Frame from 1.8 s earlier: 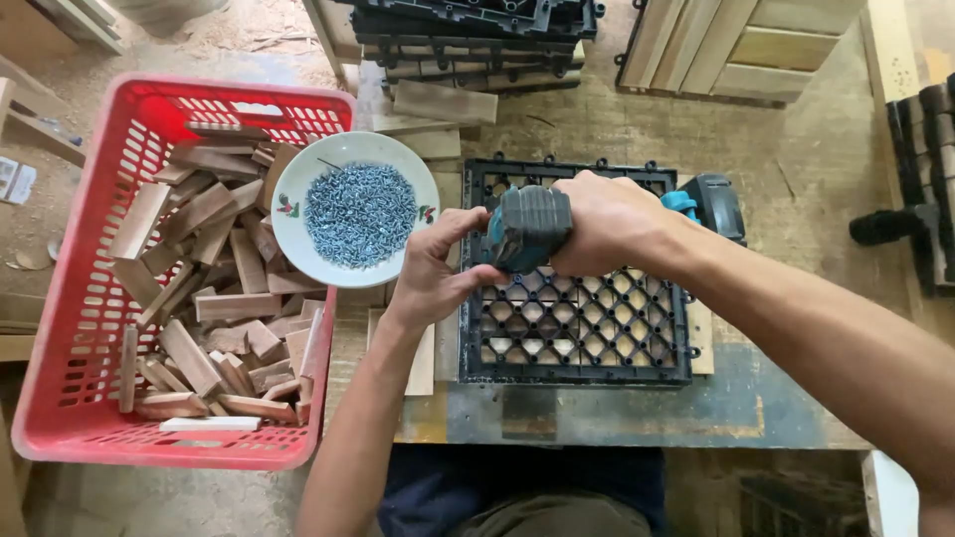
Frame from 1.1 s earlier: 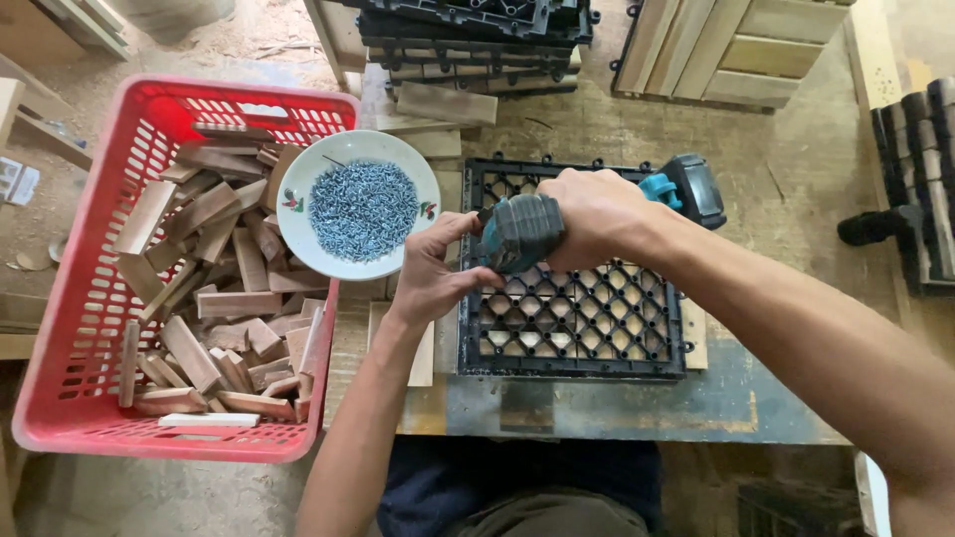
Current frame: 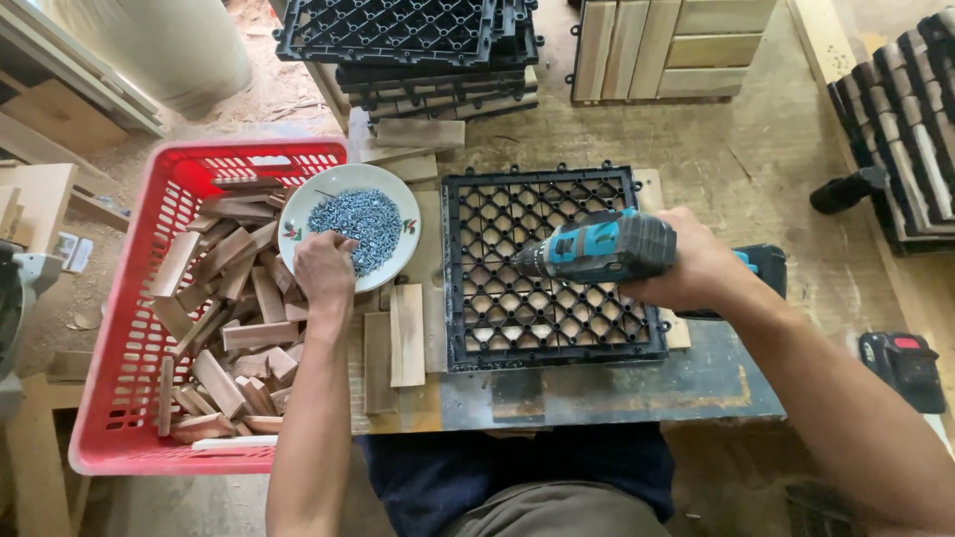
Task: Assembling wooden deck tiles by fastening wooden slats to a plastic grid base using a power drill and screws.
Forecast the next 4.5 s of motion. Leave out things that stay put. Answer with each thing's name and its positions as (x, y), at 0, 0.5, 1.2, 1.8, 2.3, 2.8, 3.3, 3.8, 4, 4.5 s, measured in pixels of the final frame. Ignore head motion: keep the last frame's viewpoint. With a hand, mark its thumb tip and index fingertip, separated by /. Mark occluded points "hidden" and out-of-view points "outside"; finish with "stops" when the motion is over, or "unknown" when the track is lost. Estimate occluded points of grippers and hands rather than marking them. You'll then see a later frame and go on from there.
teal cordless drill: (642, 255) (639, 298) (646, 316) (667, 270) (663, 266) (654, 264) (621, 253) (611, 253) (610, 254) (621, 258)
left hand: (354, 244)/(347, 247) (477, 293)/(483, 303) (488, 302)/(503, 318) (548, 306)/(545, 246) (562, 301)/(567, 239) (553, 300)/(559, 238) (533, 302)/(537, 240) (532, 307)/(533, 250) (532, 306)/(531, 251) (483, 273)/(480, 243)
right hand: (605, 287)/(623, 266) (620, 337)/(627, 317) (626, 346)/(640, 339) (630, 305)/(639, 284) (630, 300)/(643, 281) (620, 298)/(629, 282) (596, 282)/(605, 275) (597, 277)/(600, 277) (600, 280)/(600, 279) (604, 286)/(603, 283)

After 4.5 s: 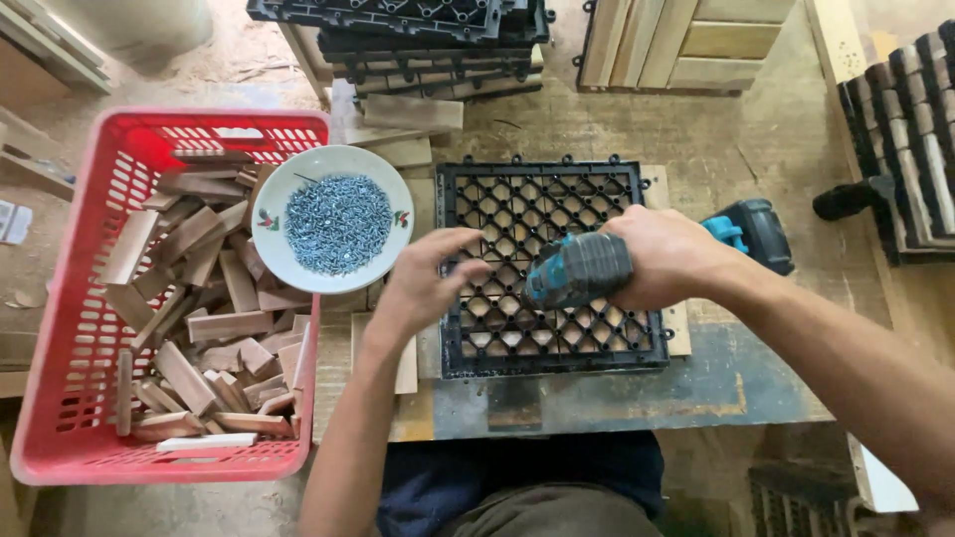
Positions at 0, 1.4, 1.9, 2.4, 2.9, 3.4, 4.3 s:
teal cordless drill: (642, 263) (696, 323) (695, 332) (711, 342) (696, 332) (689, 324) (676, 331)
small silver screw: hidden (509, 315) (515, 318) (544, 339) hidden hidden hidden
left hand: (487, 268)/(483, 234) (489, 293)/(498, 304) (509, 306)/(517, 320) (532, 315)/(530, 271) (583, 372)/(596, 298) (578, 366)/(588, 297) (560, 372)/(573, 308)
right hand: (621, 291)/(619, 287) (670, 351)/(672, 339) (669, 364)/(675, 354) (695, 381)/(697, 358) (654, 367)/(668, 346) (661, 362)/(665, 340) (646, 357)/(633, 350)

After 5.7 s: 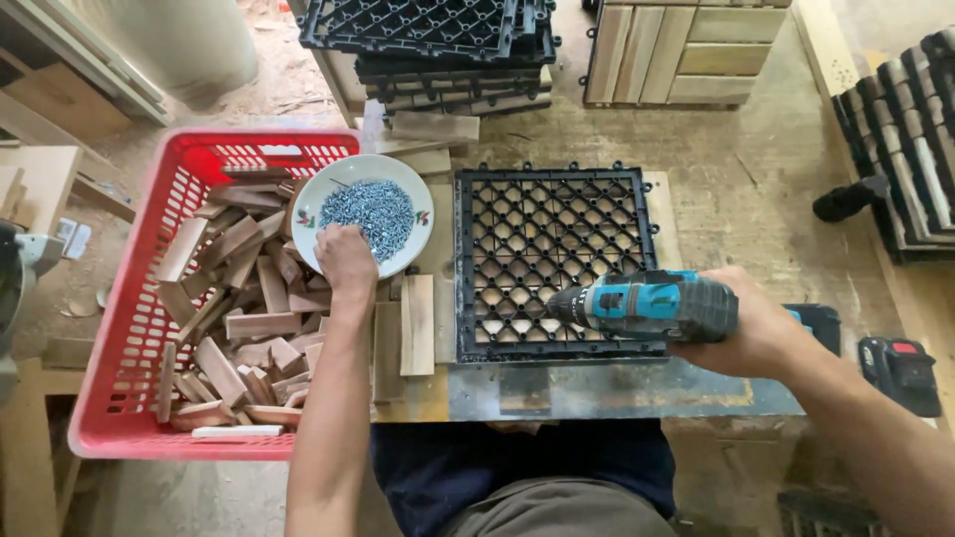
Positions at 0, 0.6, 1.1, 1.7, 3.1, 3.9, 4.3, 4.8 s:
teal cordless drill: (686, 310) (676, 311) (615, 298) (601, 298) (578, 253) (599, 263) (762, 277) (759, 295)
small silver screw: hidden (370, 232) (458, 293) (467, 297) hidden hidden hidden hidden
left hand: (352, 239)/(362, 242) (382, 228)/(376, 236) (440, 283)/(449, 289) (455, 285)/(466, 298) (486, 295)/(489, 242) (496, 296)/(494, 251) (477, 271)/(460, 247) (475, 256)/(451, 250)
right hand: (670, 349)/(670, 326) (664, 346)/(657, 328) (599, 336)/(605, 321) (577, 326)/(583, 320) (553, 275)/(554, 272) (578, 288)/(573, 278) (738, 270)/(744, 228) (737, 297)/(736, 244)

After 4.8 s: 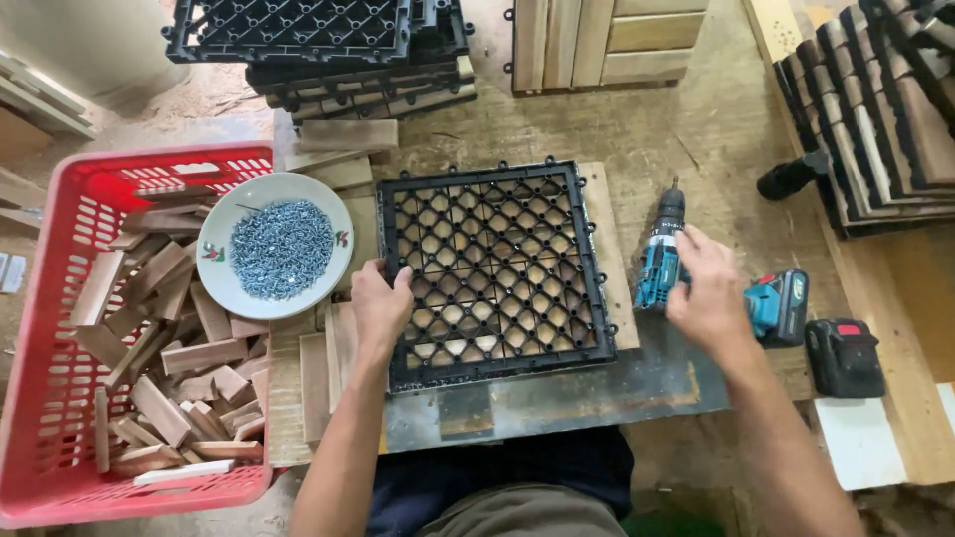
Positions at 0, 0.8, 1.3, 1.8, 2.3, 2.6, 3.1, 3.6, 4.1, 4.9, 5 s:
black plastic grid tile with wooden slats: (492, 273) (493, 272) (498, 274) (495, 278) (502, 273) (511, 283) (503, 293) stops
square metal jig frame: (492, 276) (494, 276) (498, 277) (496, 282) (504, 274) (514, 284) (506, 295) (508, 299) (504, 291) stops
left hand: (408, 270)/(385, 264) (396, 242)/(382, 263) (408, 243)/(381, 255) (394, 232)/(382, 250) (346, 253)/(346, 236) (383, 237)/(387, 238) (367, 226)/(393, 258) (352, 211)/(380, 232) (353, 179)/(377, 214) (375, 233)/(405, 287) (375, 253)/(395, 296)
right hand: (681, 290)/(676, 235) (569, 247)/(580, 230) (573, 226)/(601, 213) (570, 219)/(590, 207) (637, 228)/(640, 216) (643, 245)/(646, 244) (654, 208)/(637, 209) (655, 165)/(622, 172) (633, 140)/(609, 167) (630, 154)/(607, 167) (628, 155)/(606, 171)

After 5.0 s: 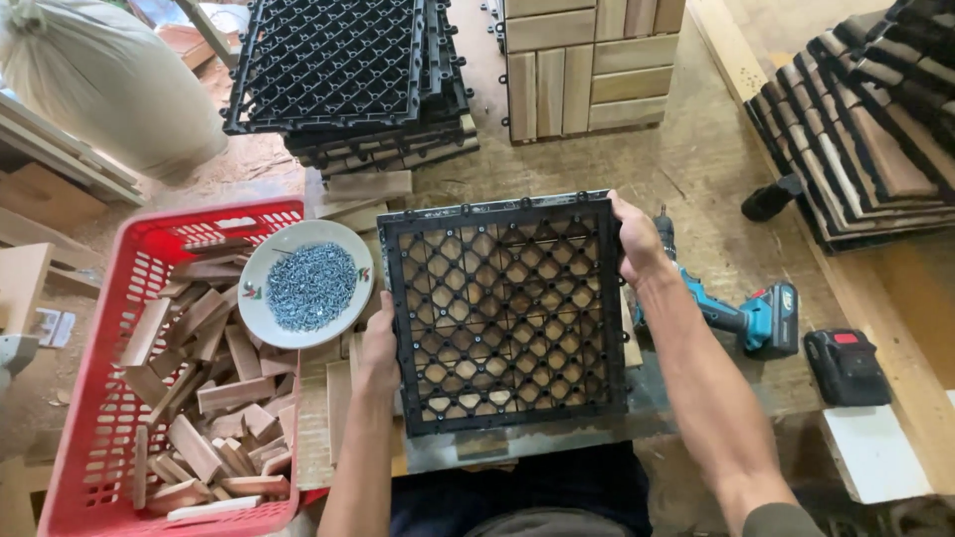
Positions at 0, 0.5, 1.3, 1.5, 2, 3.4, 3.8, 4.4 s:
teal cordless drill: (709, 310) (709, 310) (709, 310) (709, 310) (700, 306) (618, 417) (644, 427) (714, 448)
small silver screw: hidden hidden hidden hidden hidden (474, 383) (495, 410) (556, 410)
left hand: (386, 282)/(405, 320) (387, 293)/(402, 331) (376, 285)/(393, 294) (413, 281)/(384, 262) (331, 307)/(322, 304) (467, 384)/(476, 379) (498, 412)/(500, 406) (553, 414)/(568, 386)
right hand: (610, 187)/(592, 202) (612, 192)/(594, 213) (588, 188)/(577, 213) (577, 193)/(571, 207) (693, 327)/(681, 259) (614, 454)/(599, 404) (650, 466)/(636, 410) (733, 501)/(738, 428)

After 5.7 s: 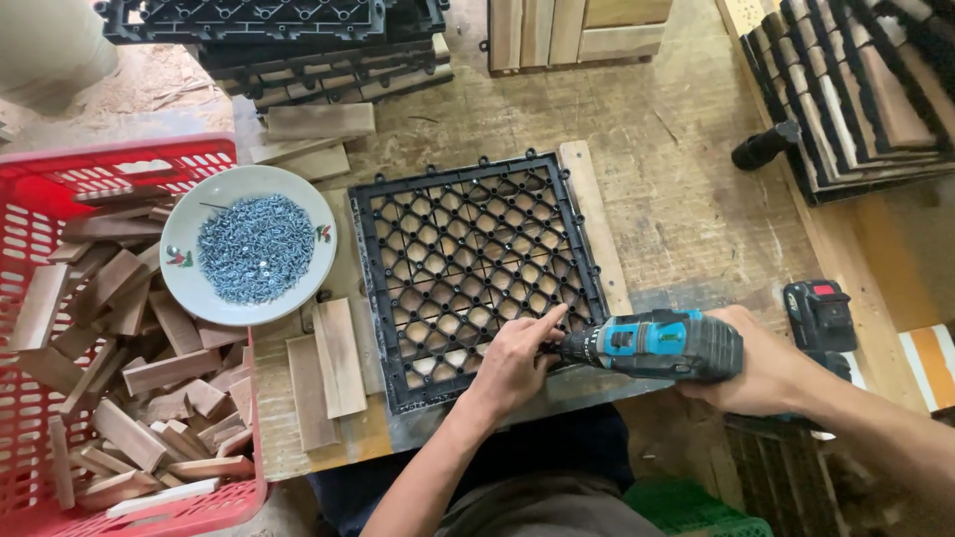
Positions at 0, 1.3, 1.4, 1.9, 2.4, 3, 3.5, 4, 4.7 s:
teal cordless drill: (694, 352) (687, 347) (687, 343) (677, 340) (733, 310) (729, 286) (750, 296) stops
black plastic grid tile with wooden slats: (477, 279) (477, 279) (477, 279) (477, 279) (477, 279) (486, 277) (487, 259) (467, 233) (481, 297)
left hand: (553, 358)/(560, 304) (555, 371)/(538, 286) (554, 369)/(537, 285) (554, 369)/(539, 287) (533, 376)/(516, 292) (450, 313)/(377, 284) (380, 262)/(378, 277) (333, 245)/(335, 262) (345, 274)/(356, 294)
right hand: (685, 384)/(687, 373) (674, 382)/(623, 349) (672, 379)/(637, 353) (674, 374)/(636, 342) (721, 345)/(718, 333) (682, 279)/(680, 232) (585, 254)/(607, 234) (610, 241)/(624, 203) (572, 263)/(577, 269)

